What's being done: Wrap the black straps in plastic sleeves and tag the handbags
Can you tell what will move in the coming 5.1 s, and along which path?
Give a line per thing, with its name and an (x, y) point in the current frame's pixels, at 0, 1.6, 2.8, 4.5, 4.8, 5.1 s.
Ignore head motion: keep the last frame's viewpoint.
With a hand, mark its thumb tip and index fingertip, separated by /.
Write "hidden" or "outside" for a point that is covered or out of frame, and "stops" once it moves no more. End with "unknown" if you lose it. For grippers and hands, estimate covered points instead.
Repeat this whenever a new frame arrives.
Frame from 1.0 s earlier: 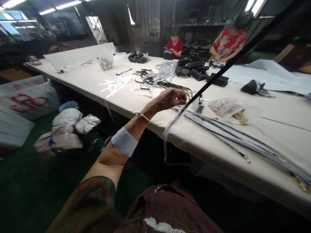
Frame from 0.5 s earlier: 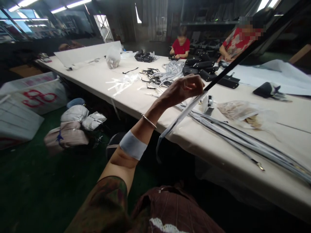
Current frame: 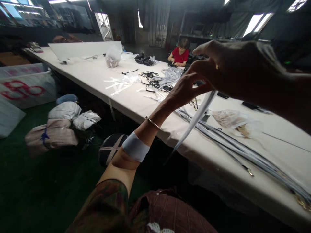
black strap with gold clasps: (207, 102) (197, 123) hidden hidden hidden hidden
translucent plastic sleeve: (191, 127) (197, 123) hidden hidden hidden hidden
black strap with gold clasps: hidden hidden (188, 101) hidden (195, 103) (196, 102)
translucent plastic sleeve: hidden hidden hidden (157, 102) (159, 102) (165, 106)
left hand: (212, 83)/(212, 80) (179, 110)/(179, 108) unknown

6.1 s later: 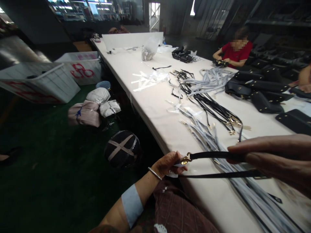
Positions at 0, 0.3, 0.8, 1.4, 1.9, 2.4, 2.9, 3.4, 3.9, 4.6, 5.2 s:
black strap with gold clasps: (238, 157) (222, 155) (208, 154) (207, 162) (236, 177) (216, 177) (191, 171) (183, 182) (183, 176) (177, 181) (177, 179)
translucent plastic sleeve: (175, 170) (174, 168) (170, 167) (197, 159) (212, 168) (202, 169) (176, 162) (172, 170) (173, 168) (174, 171) (171, 168)
left hand: (177, 151)/(185, 165) (173, 152)/(182, 167) (179, 154)/(184, 162) (206, 172)/(201, 155) (211, 172)/(205, 165) (202, 174)/(201, 172) (174, 165)/(177, 166) (169, 172)/(172, 173) (172, 175)/(175, 170) (172, 180)/(175, 175) (170, 194)/(185, 164)
right hand: (244, 160)/(235, 151) (222, 156)/(214, 151) unknown

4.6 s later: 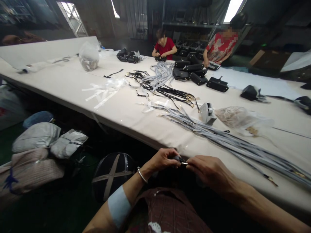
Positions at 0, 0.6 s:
left hand: (181, 166)/(180, 161) (187, 177)/(184, 147)

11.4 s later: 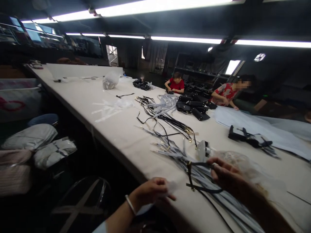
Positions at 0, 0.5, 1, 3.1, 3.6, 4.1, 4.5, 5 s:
black strap with gold clasps: (204, 188) (199, 207) (195, 226) hidden (154, 210) (152, 210) (158, 202) (162, 209)
translucent plastic sleeve: (168, 189) (165, 231) (135, 200) (129, 200) (126, 199) (133, 201) (145, 193) (149, 197)
left hand: (168, 189)/(167, 191) (157, 226)/(162, 227) (133, 198)/(133, 197) (125, 193)/(132, 205) (125, 190)/(133, 204) (135, 200)/(141, 202) (146, 192)/(146, 194) (147, 195)/(147, 197)

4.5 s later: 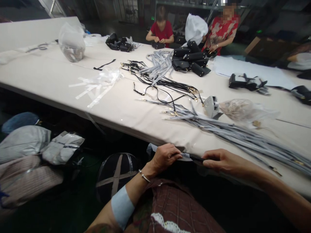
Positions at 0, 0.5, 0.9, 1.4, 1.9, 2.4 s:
black strap with gold clasps: (198, 160) (203, 164) (204, 170) (207, 175) (208, 172) (207, 171)
translucent plastic sleeve: (181, 157) (184, 158) (189, 165) (185, 162) (194, 169) (191, 169)
left hand: (183, 156)/(182, 157) (183, 157)/(182, 158) (189, 164)/(189, 163) (184, 165)/(188, 162) (196, 173)/(196, 162) (195, 177)/(192, 172)
right hand: (201, 162)/(202, 167) (215, 171)/(206, 166) (211, 171)/(208, 173) (206, 166)/(205, 184) (218, 177)/(214, 183) (219, 176)/(227, 183)

